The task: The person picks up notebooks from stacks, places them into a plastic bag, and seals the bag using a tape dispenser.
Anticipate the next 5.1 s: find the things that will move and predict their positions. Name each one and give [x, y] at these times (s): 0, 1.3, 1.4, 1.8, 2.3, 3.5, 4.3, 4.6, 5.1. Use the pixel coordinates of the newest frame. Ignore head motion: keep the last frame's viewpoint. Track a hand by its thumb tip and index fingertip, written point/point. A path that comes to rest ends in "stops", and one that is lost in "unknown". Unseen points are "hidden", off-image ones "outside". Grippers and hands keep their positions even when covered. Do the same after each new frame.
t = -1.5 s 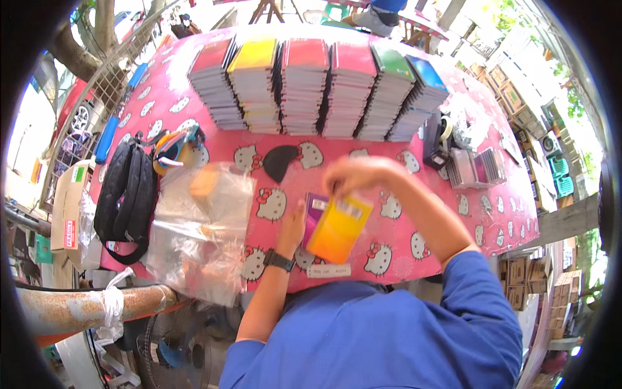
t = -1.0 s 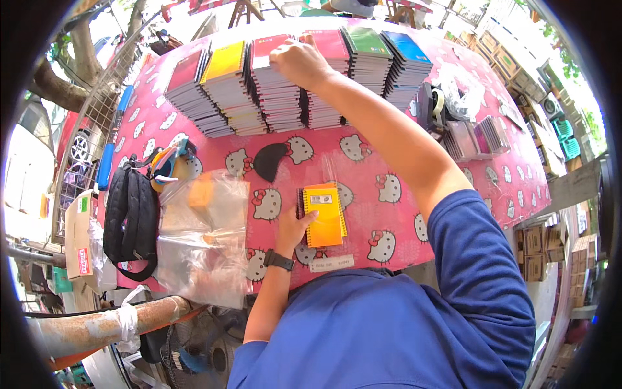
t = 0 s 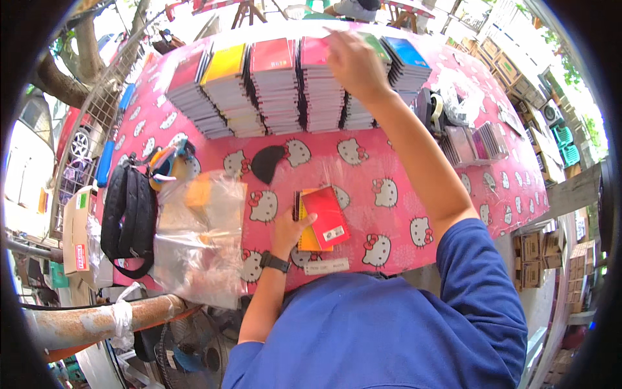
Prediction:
bundle of small spiral notebooks: [316, 222] [325, 222] [323, 222] [322, 221] [321, 224] [330, 207] [327, 210] [341, 205] [337, 211]
red spiral notebook: [326, 216] [344, 224] [344, 221] [343, 220] [340, 247] hidden hidden hidden hidden
pink spiral notebook: [320, 51] [316, 221] [317, 222] [317, 220] [318, 226] hidden hidden hidden hidden
green spiral notebook: [374, 47] [366, 47] [364, 48] [361, 45] [329, 195] [332, 205] [315, 222] hidden hidden
blue spiral notebook: [405, 53] [405, 53] [405, 53] [405, 53] [405, 53] [405, 53] [342, 203] [356, 219] [347, 207]
left hand: [316, 215]/[305, 211] [319, 217]/[308, 209] [318, 216]/[308, 208] [310, 213]/[306, 207] [305, 205]/[302, 204] [327, 202]/[318, 189] [310, 190]/[321, 194] [336, 224]/[318, 187] [337, 231]/[322, 197]
right hand: [335, 52]/[331, 43] [383, 70]/[382, 60] [384, 69]/[381, 58] [368, 49]/[384, 47] [342, 214]/[338, 189] [429, 82]/[426, 87] [332, 240]/[331, 223] [352, 226]/[364, 183] [340, 229]/[345, 196]

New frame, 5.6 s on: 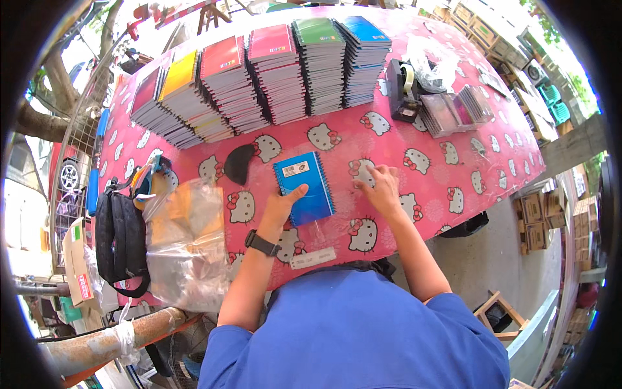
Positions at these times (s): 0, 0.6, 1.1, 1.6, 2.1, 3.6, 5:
blue spiral notebook: [304, 188] [300, 188] [302, 186] [300, 186] [299, 188] [304, 186] [296, 171]
clear plastic bag: [323, 197] [322, 194] [303, 193] [297, 200] [297, 201] [303, 193] [306, 186]
left hand: [307, 187]/[297, 182] [288, 193]/[277, 189] [303, 194]/[287, 181] [287, 192]/[288, 186] [286, 190]/[281, 180] [283, 201]/[271, 187] [307, 202]/[302, 174]
right hand: [350, 192]/[358, 170] [356, 198]/[356, 187] [317, 193]/[320, 182] [312, 190]/[318, 159] [309, 191]/[307, 164] [308, 188]/[307, 177] [305, 218]/[305, 164]

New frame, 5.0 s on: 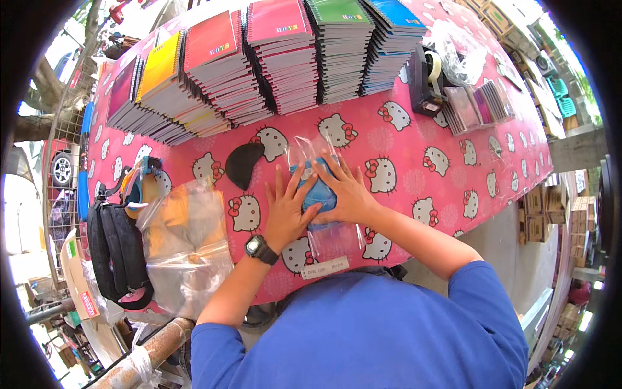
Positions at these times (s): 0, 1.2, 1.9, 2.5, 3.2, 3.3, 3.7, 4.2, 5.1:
bundle of small spiral notebooks: [315, 189] hidden [319, 186] [320, 198] [326, 226] [324, 226] stops
clear plastic bag: [322, 196] hidden [323, 196] [320, 196] [326, 223] [324, 224] [323, 221] [322, 220] [320, 216]
right hand: [317, 223]/[317, 162] [426, 111]/[433, 109] [341, 190]/[354, 170] [335, 222]/[333, 174] [363, 249]/[363, 213] [357, 253]/[352, 230] [365, 248]/[337, 241] [365, 255]/[327, 244] [354, 154]/[345, 143]

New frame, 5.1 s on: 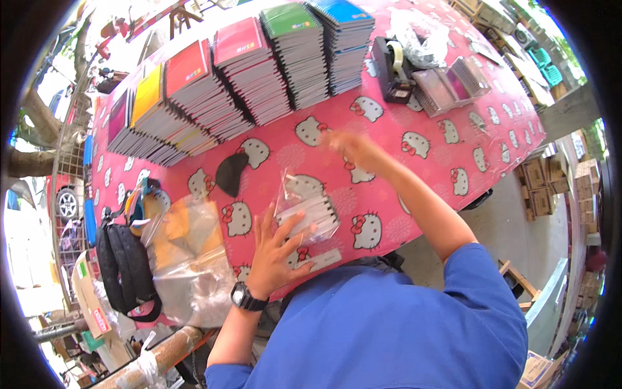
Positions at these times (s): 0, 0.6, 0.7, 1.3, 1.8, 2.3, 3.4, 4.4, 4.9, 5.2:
left hand: [307, 264]/[314, 230] [312, 260]/[316, 228] [310, 257]/[314, 228] [309, 260]/[313, 225] [313, 239]/[311, 214] [318, 230]/[299, 194] [321, 244]/[309, 220] [337, 254]/[323, 216] [330, 255]/[316, 218] [322, 253]/[302, 209]
right hand: [329, 148]/[321, 140] [409, 87]/[410, 93] [407, 94]/[407, 100] [300, 209]/[310, 201] [337, 242]/[333, 227] [318, 225]/[311, 212] [307, 202]/[311, 200] [404, 95]/[402, 100] [304, 217]/[320, 188] [317, 204]/[327, 201]

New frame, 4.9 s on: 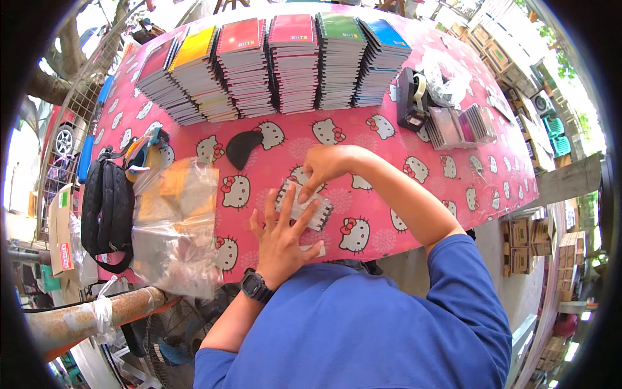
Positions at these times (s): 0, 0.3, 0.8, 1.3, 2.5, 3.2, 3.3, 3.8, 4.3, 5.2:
bundle of small spiral notebooks: [303, 205] [305, 205] [341, 187] [312, 209] [309, 210] [307, 210] [308, 210] [311, 209] stops
clear plastic bag: [303, 205] [305, 205] [348, 186] [313, 205] [309, 203] [306, 208] [308, 208] stops
left hand: [319, 246]/[316, 204] [312, 241]/[307, 191] [319, 225]/[278, 156] [275, 203]/[232, 152] [283, 244]/[294, 215] [291, 245]/[316, 220] [292, 245]/[315, 222] [295, 245]/[318, 221] [294, 250]/[318, 218] [300, 194]/[293, 167]
right hand: [304, 203]/[324, 181] [316, 198]/[325, 199] [344, 230]/[337, 188] [349, 200]/[353, 160] [348, 241]/[314, 227] [359, 136]/[356, 135] [415, 104]/[414, 103] [424, 125]/[423, 132] [311, 204]/[325, 200] [312, 199]/[312, 180]

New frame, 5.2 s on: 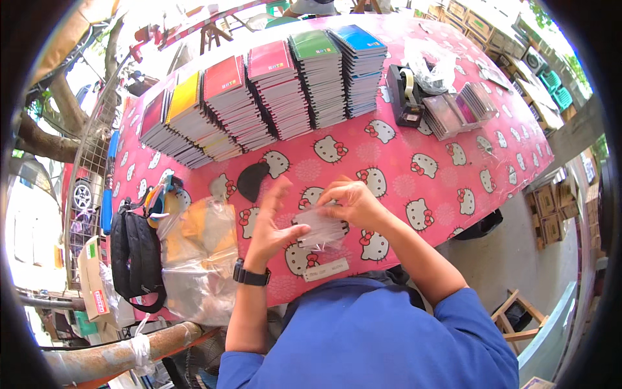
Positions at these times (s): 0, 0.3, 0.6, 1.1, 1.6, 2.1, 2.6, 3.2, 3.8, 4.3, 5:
bundle of small spiral notebooks: [320, 227] [319, 226] [317, 232] [314, 228] [316, 229] [313, 237] [316, 234] [316, 231] [317, 235] [386, 171] [478, 105]
clear plastic bag: [320, 228] [319, 227] [317, 233] [314, 228] [315, 227] [313, 237] [316, 234] [316, 231] [317, 235] [386, 171] [478, 106]
left hand: [306, 217]/[295, 193] [311, 219]/[312, 212] [313, 262]/[298, 202] [315, 239]/[316, 233] [309, 218]/[267, 194] [328, 267]/[319, 235] [327, 263]/[325, 235] [327, 264]/[326, 229] [314, 260]/[332, 218] [347, 177]/[322, 158] [273, 225]/[261, 212]
right hand: [319, 220]/[316, 201] [321, 225]/[315, 202] [337, 253]/[319, 217] [325, 239]/[328, 229] [315, 219]/[322, 209] [375, 126]/[374, 121] [414, 104]/[416, 108] [312, 225]/[324, 204] [315, 225]/[321, 225] [384, 201]/[399, 159] [447, 109]/[456, 94]

